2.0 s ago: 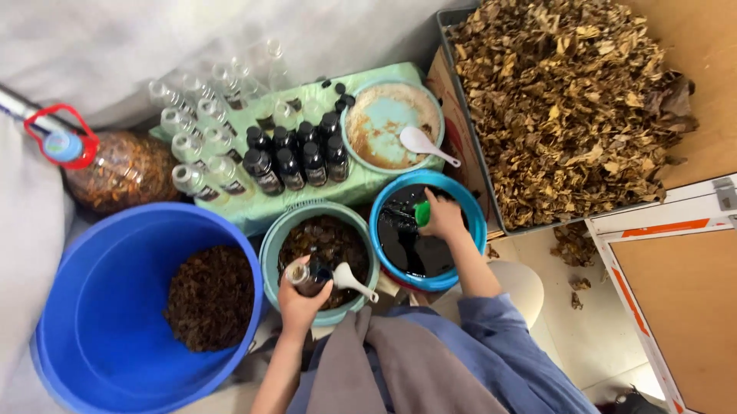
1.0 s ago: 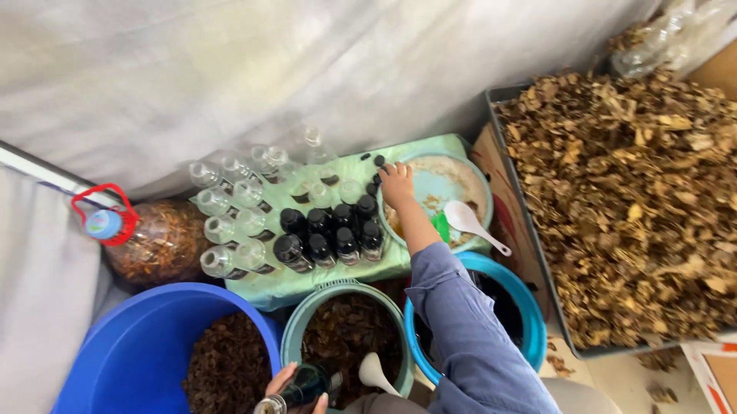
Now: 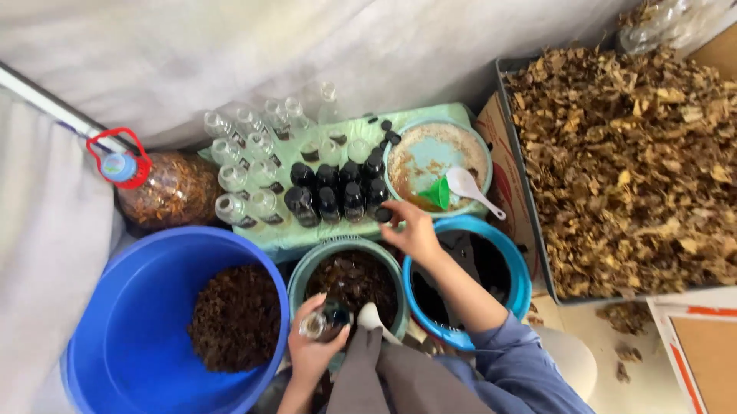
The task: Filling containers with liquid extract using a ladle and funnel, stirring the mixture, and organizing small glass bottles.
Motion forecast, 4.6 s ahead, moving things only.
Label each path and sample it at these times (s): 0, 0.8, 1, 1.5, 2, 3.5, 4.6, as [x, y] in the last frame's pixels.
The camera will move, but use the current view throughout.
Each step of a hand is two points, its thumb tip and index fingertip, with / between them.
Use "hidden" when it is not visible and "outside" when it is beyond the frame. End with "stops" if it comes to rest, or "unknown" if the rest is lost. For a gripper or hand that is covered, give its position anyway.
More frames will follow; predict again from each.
tall glass bottle of dark extract: [326, 321] [341, 338] [332, 339] [312, 321] [316, 312] [417, 100] [366, 101]
black bottle cap: [382, 214] [356, 328] [397, 236] [402, 175] hidden hidden hidden
left hand: [345, 324]/[323, 299] [365, 348]/[339, 311] [357, 349]/[333, 314] [336, 321]/[312, 298] [337, 316]/[317, 288] [310, 293]/[292, 301] [308, 295]/[289, 298]
right hand: [383, 225]/[384, 204] [361, 346]/[349, 308] [390, 252]/[397, 224] [395, 177]/[405, 170] [387, 179]/[377, 178] [423, 62]/[425, 53] [365, 78]/[372, 68]

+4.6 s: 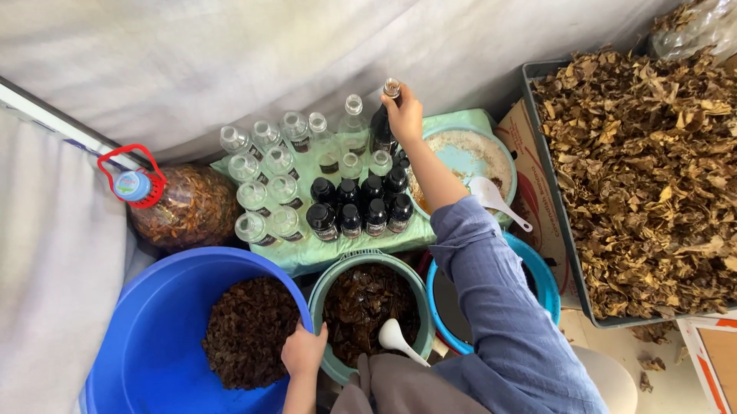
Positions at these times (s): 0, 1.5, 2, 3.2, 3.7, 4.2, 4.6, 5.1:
right hand: [384, 95]/[391, 83] [377, 114]/[394, 92] [337, 120]/[338, 92] [318, 126]/[302, 124] [317, 153]/[297, 93] [367, 107]/[355, 109] [365, 112]/[346, 111] [346, 128]/[337, 88]

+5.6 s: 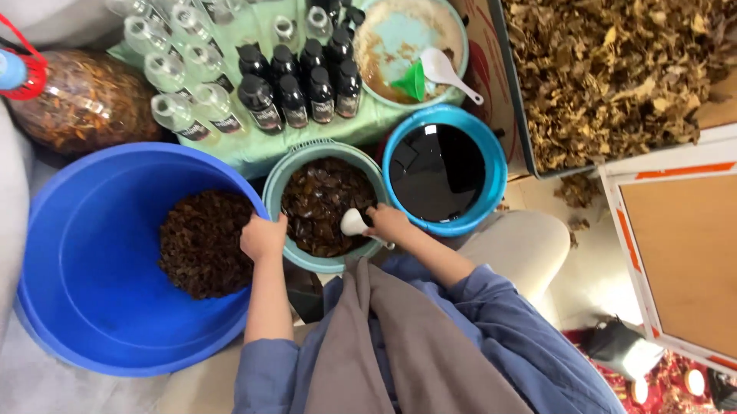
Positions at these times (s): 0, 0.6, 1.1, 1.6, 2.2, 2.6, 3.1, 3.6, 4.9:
white plastic ladle: [358, 225] [346, 188] [337, 178] [338, 199] [344, 223] [338, 210] [325, 194] [328, 196] [335, 178]
right hand: [366, 233]/[368, 214] [357, 204]/[360, 206] [365, 202]/[359, 191] [344, 207]/[349, 212] [364, 230]/[367, 235] [353, 223]/[353, 225] [340, 203]/[347, 207] [342, 204]/[346, 204] [357, 192]/[354, 194]

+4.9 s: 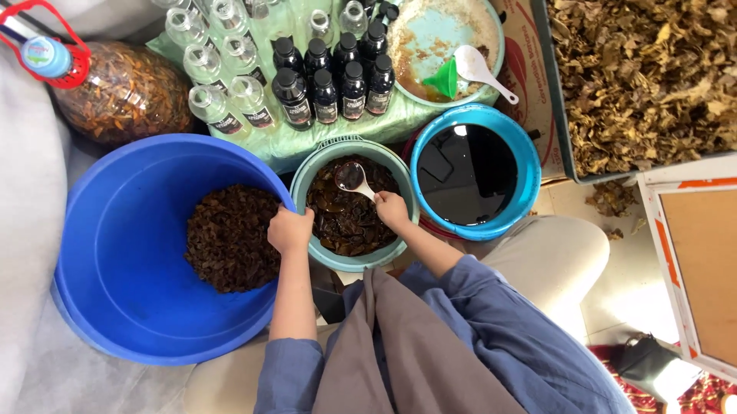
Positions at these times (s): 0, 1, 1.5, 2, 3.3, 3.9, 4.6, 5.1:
white plastic ladle: [355, 181] [448, 175] [376, 188] [365, 188] [358, 186] [375, 197] [456, 168] [362, 191]
left hand: [305, 212]/[290, 214] [303, 213]/[270, 193] [300, 228]/[276, 214] stops
right hand: [376, 195]/[373, 197] [462, 199]/[462, 198] [396, 211]/[397, 211] [373, 197]/[375, 197] [374, 198]/[374, 200] [399, 214]/[395, 221] [473, 200]/[471, 190] [378, 209]/[376, 212]

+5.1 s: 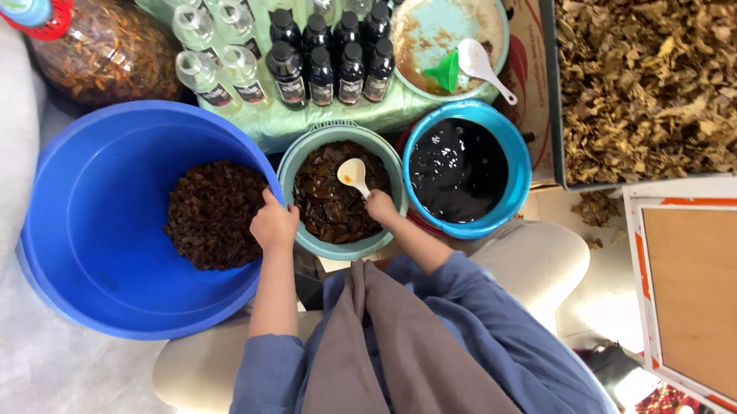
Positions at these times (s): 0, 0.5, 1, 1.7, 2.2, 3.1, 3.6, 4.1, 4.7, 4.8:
white plastic ladle: [355, 176] [354, 173] [362, 176] [354, 162] [353, 176] [411, 173] [455, 152] [353, 173] stops
right hand: [369, 196]/[367, 198] [365, 187]/[367, 187] [385, 198]/[378, 202] [372, 189]/[372, 184] [364, 197]/[368, 196] [431, 200]/[426, 199] [468, 197]/[468, 185] [366, 191]/[363, 194] [375, 192]/[369, 199] [379, 193]/[373, 200]

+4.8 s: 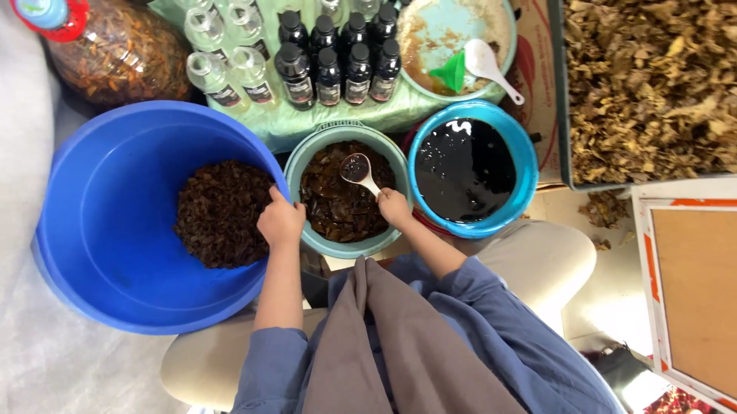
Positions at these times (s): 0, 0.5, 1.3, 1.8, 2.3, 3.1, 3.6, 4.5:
white plastic ladle: [358, 171] [408, 175] [370, 180] [350, 202] [350, 188] [454, 160] [358, 178] [352, 173]
right hand: [381, 193]/[376, 199] [434, 199]/[427, 204] [396, 207]/[398, 210] [363, 209]/[367, 215] [382, 198]/[381, 209] [468, 195]/[469, 198] [381, 194]/[378, 191] [377, 194]/[371, 204]

